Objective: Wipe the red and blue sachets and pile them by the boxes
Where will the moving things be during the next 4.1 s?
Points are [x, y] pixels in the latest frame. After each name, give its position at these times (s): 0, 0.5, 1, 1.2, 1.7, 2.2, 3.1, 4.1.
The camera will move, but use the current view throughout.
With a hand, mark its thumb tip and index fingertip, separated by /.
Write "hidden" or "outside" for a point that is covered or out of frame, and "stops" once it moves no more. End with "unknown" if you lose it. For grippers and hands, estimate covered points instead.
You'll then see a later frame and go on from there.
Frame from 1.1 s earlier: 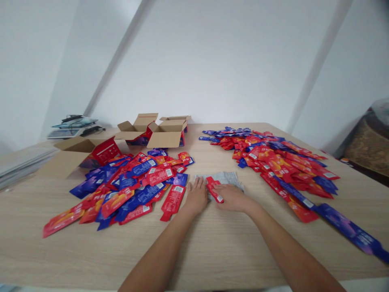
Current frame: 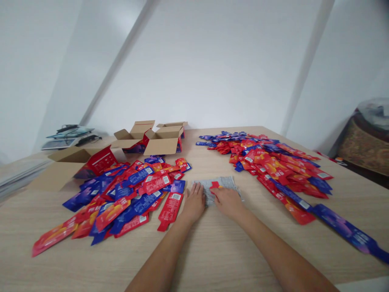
grey cloth: [219, 187] [216, 186] [216, 194] [215, 193] [218, 187] [221, 200] [222, 199] [209, 190]
red sachet: [215, 190] [214, 194] [150, 184] [157, 192] stops
blue sachet: [239, 167] [239, 167] [239, 167] [239, 167] [239, 167] [239, 167] [236, 166] [217, 184]
red sachet: hidden hidden hidden [242, 165] [230, 159] [246, 162] hidden [241, 173]
left hand: [202, 196]/[203, 186] [209, 196]/[209, 197] [185, 179]/[189, 183] [205, 194]/[205, 193] [216, 202]/[214, 191] [209, 195]/[210, 200] [212, 203]/[215, 195] [210, 201]/[202, 189]
right hand: [217, 197]/[212, 191] [217, 187]/[209, 185] [242, 163]/[242, 164] [242, 163]/[244, 165] [234, 168]/[233, 166] [244, 170]/[244, 165] [242, 171]/[239, 168] [220, 187]/[219, 178]

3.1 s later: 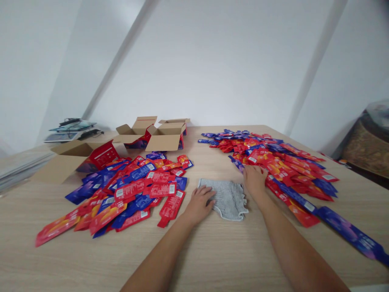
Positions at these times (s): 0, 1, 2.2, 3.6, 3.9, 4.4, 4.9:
grey cloth: [224, 198] [211, 188] [211, 188] [213, 188] [213, 194] [220, 193] [220, 193]
blue sachet: [239, 165] [219, 183] [219, 175] [218, 184] [216, 187] [211, 190] [181, 170]
left hand: [214, 202]/[217, 194] [211, 199]/[204, 187] [212, 198]/[204, 186] [211, 199]/[205, 186] [212, 198]/[204, 186] [209, 185]/[208, 190] [189, 177]/[195, 179]
right hand: [245, 170]/[242, 168] [222, 186]/[222, 176] [225, 181]/[219, 168] [217, 191]/[218, 181] [220, 196]/[216, 193] [216, 181]/[208, 179] [244, 177]/[246, 171]

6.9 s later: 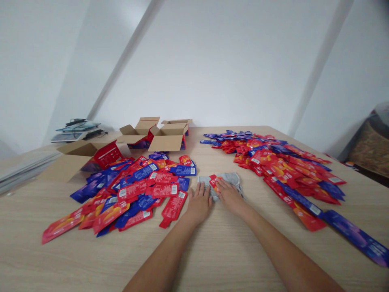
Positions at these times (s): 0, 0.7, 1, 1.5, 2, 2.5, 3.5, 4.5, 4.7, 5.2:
grey cloth: [220, 184] [220, 188] [214, 189] [218, 186] [221, 183] [222, 183] [221, 190] [218, 192] [223, 193] [226, 185]
red sachet: [216, 185] [235, 171] [221, 182] [222, 180] [218, 190] [197, 189] [151, 188] stops
red sachet: hidden hidden hidden hidden hidden hidden [272, 176] [230, 180] [234, 174] [216, 188]
right hand: [219, 192]/[215, 183] [238, 175]/[238, 162] [223, 185]/[219, 175] [232, 189]/[226, 180] [221, 190]/[217, 180] unknown

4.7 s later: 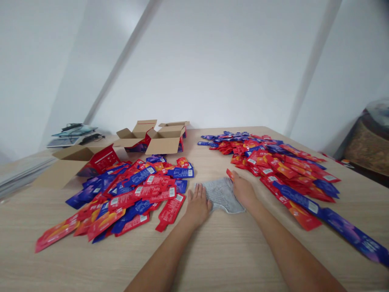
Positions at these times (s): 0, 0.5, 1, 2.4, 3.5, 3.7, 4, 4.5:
grey cloth: [221, 195] [223, 187] [215, 193] [223, 190] [217, 192] [216, 191] [218, 195] [215, 194]
red sachet: [231, 176] [213, 191] [224, 185] [212, 196] [218, 182] [221, 179] [225, 174] [178, 177]
left hand: [209, 201]/[205, 189] [210, 200]/[205, 188] [210, 201]/[204, 189] [209, 200]/[204, 188] [209, 200]/[204, 188] [208, 200]/[204, 189] [209, 192]/[208, 185] [182, 178]/[183, 183]
right hand: [237, 184]/[235, 173] [217, 194]/[212, 184] [226, 193]/[224, 185] [218, 210]/[217, 207] [218, 192]/[216, 183] [222, 188]/[222, 178] [228, 175]/[226, 173] [249, 176]/[252, 171]

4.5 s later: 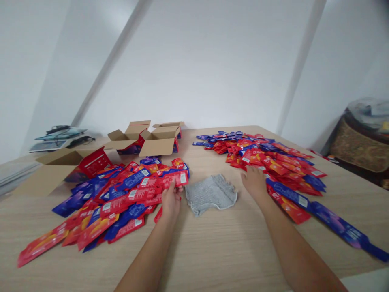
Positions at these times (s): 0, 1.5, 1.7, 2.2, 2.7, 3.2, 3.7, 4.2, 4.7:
grey cloth: [211, 194] [220, 198] [217, 197] [218, 194] [220, 188] [213, 194] [213, 195] [217, 191] [213, 193]
red sachet: [174, 178] [159, 179] stops
red sachet: [255, 169] [215, 196] [229, 187] [220, 174] [208, 190] [222, 179] [216, 176] [212, 188] [223, 182]
left hand: [177, 180]/[178, 184] [213, 206]/[209, 193] [213, 206]/[209, 193] [211, 204]/[205, 191] [208, 204]/[203, 190] stops
right hand: [244, 174]/[246, 169] [220, 184]/[218, 184] [232, 179]/[230, 179] [228, 176]/[223, 175] [210, 196]/[203, 187] [224, 185]/[221, 174] [220, 182]/[215, 174] [213, 192]/[208, 186] [228, 182]/[222, 173]

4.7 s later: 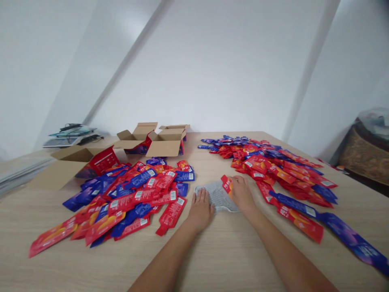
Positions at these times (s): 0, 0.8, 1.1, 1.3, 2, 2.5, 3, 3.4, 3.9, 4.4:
grey cloth: [218, 197] [226, 193] [217, 197] [218, 199] [226, 193] [220, 201] [222, 198] [222, 198] [230, 199] [234, 196]
red sachet: [229, 187] [219, 202] [224, 191] [226, 189] [219, 200] [226, 188] [186, 181] [178, 181] stops
red sachet: hidden hidden hidden hidden hidden hidden [262, 178] [264, 180] [253, 177] [214, 194]
left hand: [213, 205]/[208, 193] [213, 205]/[209, 193] [213, 205]/[209, 193] [213, 205]/[208, 193] [213, 205]/[208, 193] [210, 196]/[212, 190] [184, 182]/[184, 187] [196, 188]/[197, 183] [216, 206]/[211, 194] [215, 207]/[212, 193]
right hand: [234, 187]/[228, 177] [225, 213]/[215, 205] [231, 200]/[221, 188] [230, 187]/[227, 176] [222, 215]/[218, 209] [228, 186]/[223, 177] [254, 184]/[258, 181] [265, 188]/[266, 186] [256, 173]/[254, 168] [219, 199]/[212, 190]

